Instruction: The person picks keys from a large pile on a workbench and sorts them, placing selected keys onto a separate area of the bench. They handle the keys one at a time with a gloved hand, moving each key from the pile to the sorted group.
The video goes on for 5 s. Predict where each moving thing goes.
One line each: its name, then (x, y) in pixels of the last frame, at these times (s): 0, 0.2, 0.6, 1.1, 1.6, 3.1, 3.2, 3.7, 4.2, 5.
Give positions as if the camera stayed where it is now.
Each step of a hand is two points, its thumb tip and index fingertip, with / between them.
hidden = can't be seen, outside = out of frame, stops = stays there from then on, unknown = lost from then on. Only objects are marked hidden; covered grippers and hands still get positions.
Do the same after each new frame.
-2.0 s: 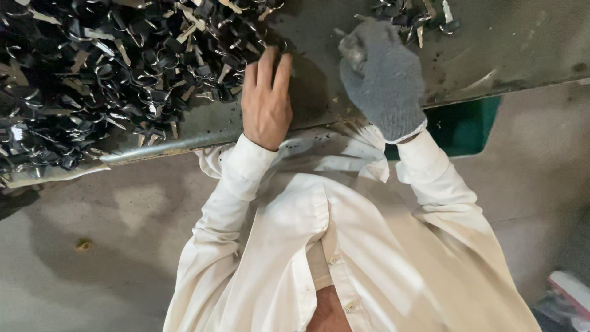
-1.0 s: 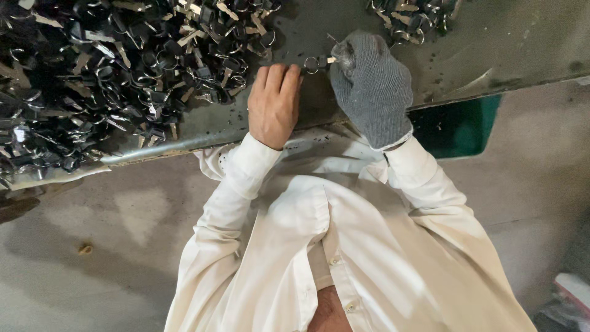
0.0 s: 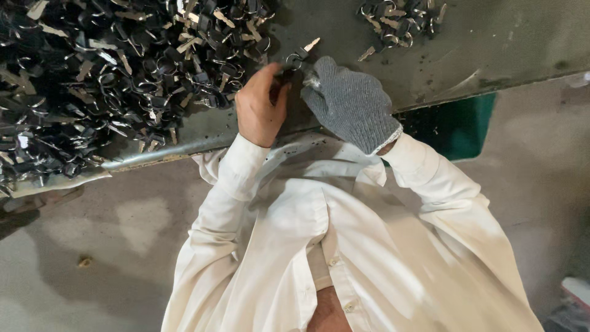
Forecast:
small knife with wrapped handle: (312, 80) (307, 84) (310, 81) (307, 95) (319, 88) (327, 72) (336, 53) (334, 57) (320, 76) (306, 80)
black-headed keys on ring: hidden hidden hidden hidden hidden hidden hidden (297, 78) (301, 66) (296, 63)
left hand: (285, 86)/(278, 66) (287, 88)/(285, 75) (285, 92)/(288, 76) (288, 94)/(288, 74) (289, 92)/(289, 74) (258, 71)/(265, 38) (261, 60)/(264, 36) (290, 77)/(292, 62) (293, 85)/(288, 70) (287, 85)/(287, 73)
right hand: (305, 91)/(325, 77) (301, 94)/(314, 80) (315, 92)/(321, 75) (311, 108)/(318, 89) (314, 102)/(328, 83) (320, 90)/(330, 57) (326, 67)/(341, 39) (323, 72)/(337, 43) (314, 90)/(327, 66) (305, 90)/(319, 76)

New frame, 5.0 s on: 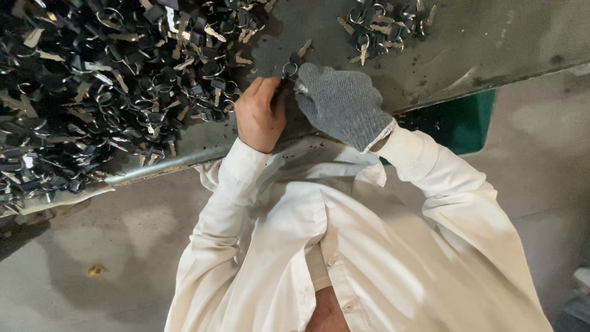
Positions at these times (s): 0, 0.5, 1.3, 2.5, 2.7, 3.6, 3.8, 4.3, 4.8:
small knife with wrapped handle: (301, 87) (303, 85) (327, 79) (309, 96) (307, 95) (325, 76) (345, 52) (341, 59) (331, 60)
black-headed keys on ring: (290, 70) (287, 67) (308, 85) (300, 70) (299, 70) (304, 70) (319, 51) hidden hidden
left hand: (283, 92)/(281, 80) (280, 89)/(275, 66) (292, 113)/(309, 84) (288, 97)/(292, 75) (288, 96)/(294, 71) (304, 83)/(303, 54) (276, 75)/(286, 46) (273, 87)/(272, 65) (263, 88)/(257, 55)
right hand: (300, 96)/(313, 82) (303, 96)/(314, 78) (313, 99)/(329, 66) (318, 103)/(322, 83) (307, 107)/(313, 88) (311, 85)/(319, 68) (333, 56)/(352, 34) (329, 75)/(345, 47) (319, 72)/(331, 44)

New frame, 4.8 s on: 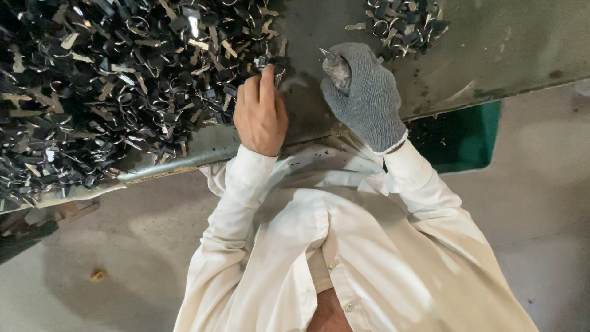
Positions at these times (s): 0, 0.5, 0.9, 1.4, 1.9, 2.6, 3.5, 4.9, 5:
small knife with wrapped handle: (336, 70) (340, 80) (333, 77) (314, 94) (316, 92) (315, 91) (337, 83) (314, 95) (313, 96)
black-headed keys on ring: (279, 64) (281, 71) (299, 73) (300, 79) (302, 80) (300, 78) (317, 88) (306, 80) (305, 79)
left hand: (271, 96)/(268, 65) (263, 100)/(265, 73) (291, 97)/(299, 79) (294, 99)/(292, 87) (290, 107)/(292, 88) (291, 97)/(293, 73) (303, 113)/(307, 89) (291, 103)/(296, 89) (296, 100)/(293, 91)
right hand: (326, 82)/(337, 56) (330, 93)/(336, 61) (327, 86)/(339, 71) (310, 101)/(323, 92) (312, 100)/(326, 90) (312, 102)/(324, 83) (324, 98)/(345, 63) (316, 105)/(329, 93) (314, 106)/(329, 94)

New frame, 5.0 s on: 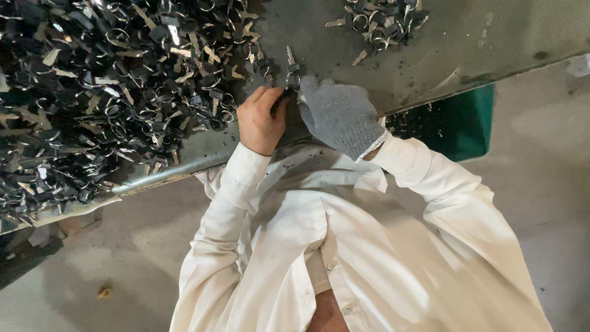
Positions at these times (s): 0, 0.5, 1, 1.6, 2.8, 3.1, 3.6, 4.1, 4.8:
small knife with wrapped handle: (301, 96) (304, 97) (301, 107) (304, 100) (292, 92) (335, 61) (310, 83) (312, 70) (306, 87)
black-headed keys on ring: (262, 66) (262, 66) (262, 66) (262, 66) (262, 66) (262, 66) (286, 94) (293, 83) (289, 84)
left hand: (285, 101)/(282, 92) (286, 105)/(284, 95) (284, 108)/(285, 87) (285, 103)/(287, 84) (278, 104)/(283, 80) (280, 87)/(273, 64) (291, 104)/(290, 85) (285, 100)/(285, 83) (280, 109)/(283, 97)
right hand: (303, 105)/(317, 92) (303, 101)/(313, 90) (305, 119)/(313, 97) (302, 111)/(308, 88) (294, 102)/(300, 83) (318, 77)/(335, 51) (299, 103)/(301, 68) (308, 82)/(319, 57) (310, 111)/(313, 93)

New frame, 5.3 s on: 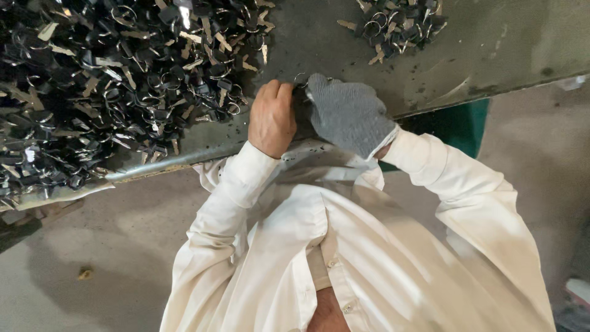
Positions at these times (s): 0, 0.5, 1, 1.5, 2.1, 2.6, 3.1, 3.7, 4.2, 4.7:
small knife with wrapped handle: (309, 93) (309, 96) (310, 94) (311, 100) (311, 104) (323, 89) (327, 76) (312, 93) (308, 95) (302, 89)
black-headed keys on ring: (301, 81) (298, 84) (299, 82) (296, 80) (292, 89) (300, 86) (304, 85) (298, 81) stops
left hand: (284, 105)/(289, 90) (282, 110)/(285, 93) (282, 108)/(285, 96) (289, 97)/(287, 70) (288, 101)/(288, 78) (296, 114)/(307, 91) (297, 99)/(296, 87) (289, 103)/(280, 84) (288, 103)/(284, 96) (285, 109)/(287, 96)
right hand: (313, 103)/(323, 90) (306, 108)/(313, 88) (307, 103)/(314, 85) (308, 114)/(319, 93) (302, 113)/(312, 96) (306, 104)/(324, 78) (322, 80)/(336, 64) (306, 102)/(318, 83) (310, 105)/(320, 86) (302, 99)/(314, 85)

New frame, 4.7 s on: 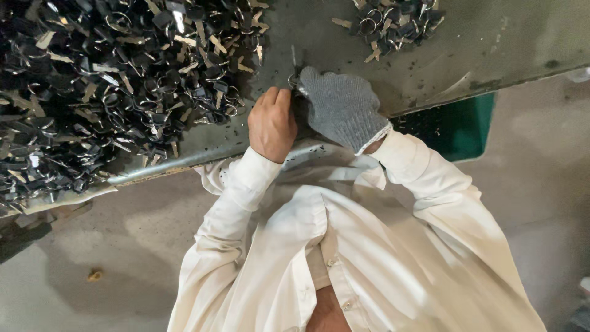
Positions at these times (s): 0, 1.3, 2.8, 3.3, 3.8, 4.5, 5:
small knife with wrapped handle: (301, 89) (321, 76) (326, 80) (316, 91) (314, 91) (310, 91) (307, 102)
black-headed keys on ring: hidden (302, 82) (301, 85) (300, 73) (300, 76) (299, 77) (293, 71)
left hand: (284, 109)/(286, 96) (292, 98)/(292, 79) (286, 105)/(290, 76) (293, 95)/(290, 80) (284, 104)/(290, 89) (289, 100)/(290, 88) (289, 99)/(289, 79)
right hand: (301, 99)/(312, 85) (316, 88)/(326, 68) (313, 100)/(327, 66) (312, 105)/(324, 87) (311, 108)/(314, 88) (308, 97)/(319, 86) (309, 111)/(320, 93)

